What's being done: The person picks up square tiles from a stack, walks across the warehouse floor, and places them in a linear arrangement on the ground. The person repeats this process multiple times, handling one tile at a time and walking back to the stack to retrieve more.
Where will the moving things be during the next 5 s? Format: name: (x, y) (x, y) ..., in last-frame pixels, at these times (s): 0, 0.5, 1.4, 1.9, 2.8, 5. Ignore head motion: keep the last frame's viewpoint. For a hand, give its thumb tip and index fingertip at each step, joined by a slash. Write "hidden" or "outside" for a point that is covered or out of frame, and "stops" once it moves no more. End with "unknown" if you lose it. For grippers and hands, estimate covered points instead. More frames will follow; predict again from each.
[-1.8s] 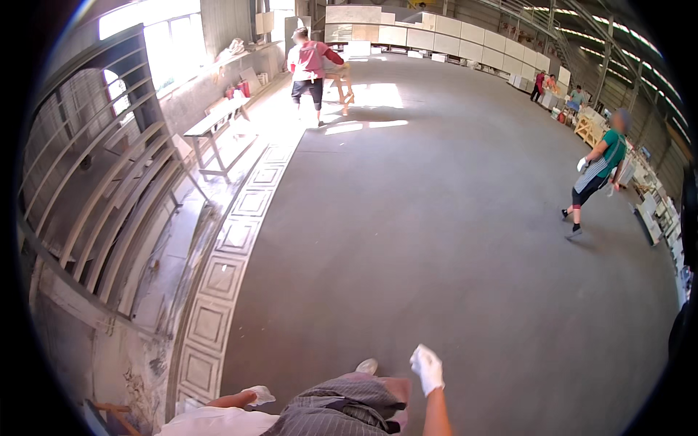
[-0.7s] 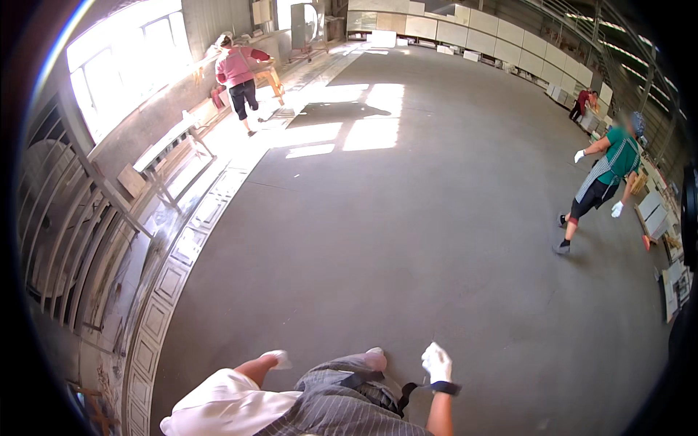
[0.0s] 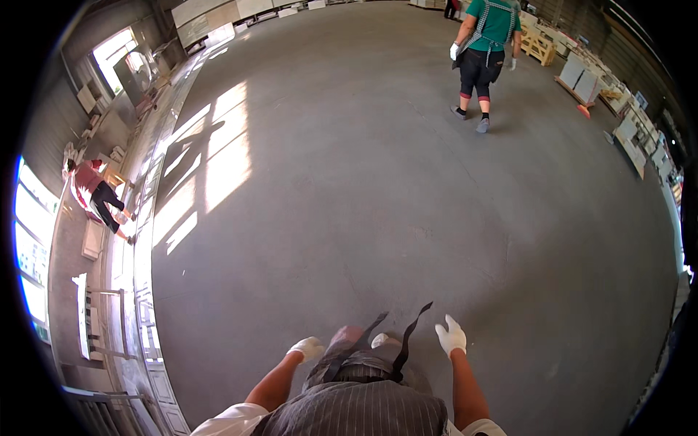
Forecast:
left hand: (322, 349)/(318, 346) (322, 243)/(318, 243) (344, 133)/(340, 138) (376, 51)/(374, 55) (374, 38)/(372, 41) (390, 15)/(389, 17)
right hand: (439, 327)/(450, 316) (424, 242)/(432, 243) (407, 74)/(406, 76) (420, 72)/(421, 75) (416, 44)/(416, 47) (416, 7)/(415, 8)

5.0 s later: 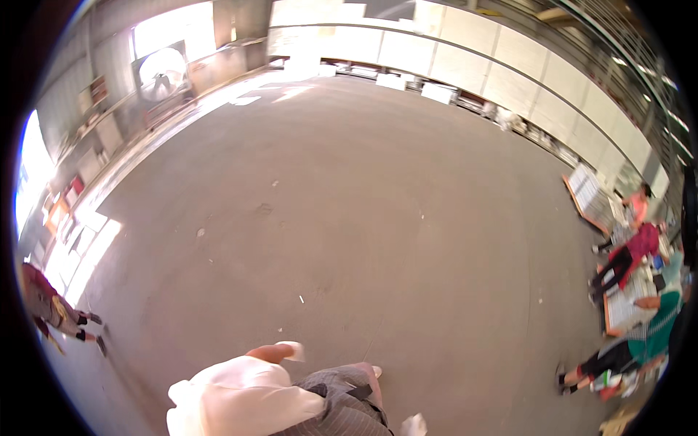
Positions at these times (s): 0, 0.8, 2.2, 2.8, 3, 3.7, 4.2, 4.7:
left hand: (308, 358)/(305, 356) (454, 304)/(447, 304) (557, 244)/(554, 245) (579, 224)/(576, 225) (590, 220)/(587, 222) (590, 227)/(587, 228) (607, 223)/(604, 225) (613, 230)/(610, 231)
right hand: (427, 410)/(422, 412) (525, 340)/(522, 341) (591, 296)/(588, 299) (594, 271)/(591, 273) (595, 270)/(594, 270) (618, 253)/(616, 256) (611, 257)/(608, 259) (618, 251)/(615, 255)

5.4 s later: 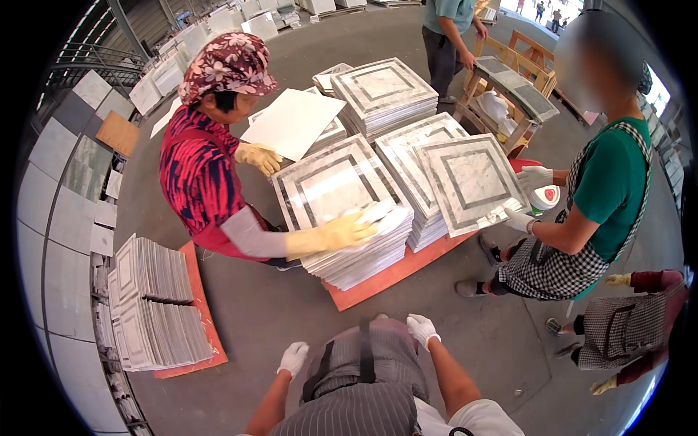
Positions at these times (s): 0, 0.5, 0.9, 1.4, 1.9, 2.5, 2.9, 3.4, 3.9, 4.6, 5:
left hand: (306, 348)/(306, 348) (303, 332)/(302, 332) (295, 330)/(295, 329) (282, 337)/(283, 337) (275, 327)/(277, 325) (289, 299)/(288, 294) (309, 265)/(299, 261) (306, 262)/(300, 264) (304, 253)/(299, 262) (280, 251)/(294, 253) (286, 266)/(296, 265)
right hand: (409, 320)/(410, 315) (417, 349)/(412, 350) (401, 347)/(400, 344) (396, 341)/(394, 343) (393, 336)/(391, 341) (406, 252)/(411, 250) (403, 215)/(415, 209) (401, 209)/(413, 207) (396, 218)/(411, 217) (365, 252)/(358, 259) (332, 265)/(328, 273)

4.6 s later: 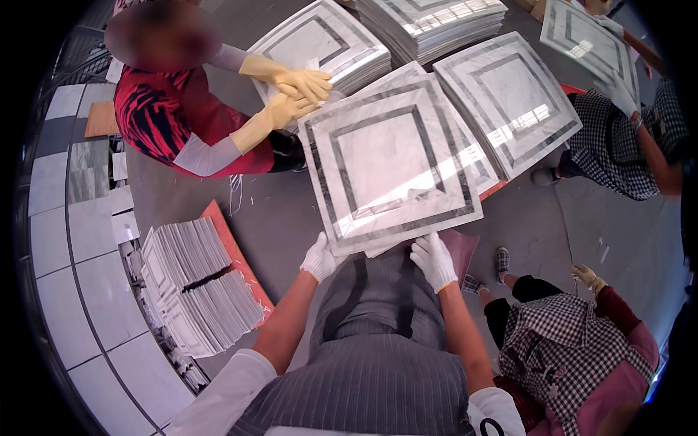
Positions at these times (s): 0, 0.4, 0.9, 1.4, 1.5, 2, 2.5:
left hand: (323, 232)/(340, 229) (334, 249)/(345, 243) (332, 247)/(338, 246) (332, 243)/(334, 242) (333, 243)/(334, 242) (336, 232)/(338, 233) (332, 232)/(343, 230)
right hand: (436, 231)/(424, 234) (396, 254)/(389, 256) (350, 265)/(350, 265) (346, 257)/(342, 259) (345, 257)/(340, 258) (346, 254)/(344, 250) (362, 258)/(357, 256)

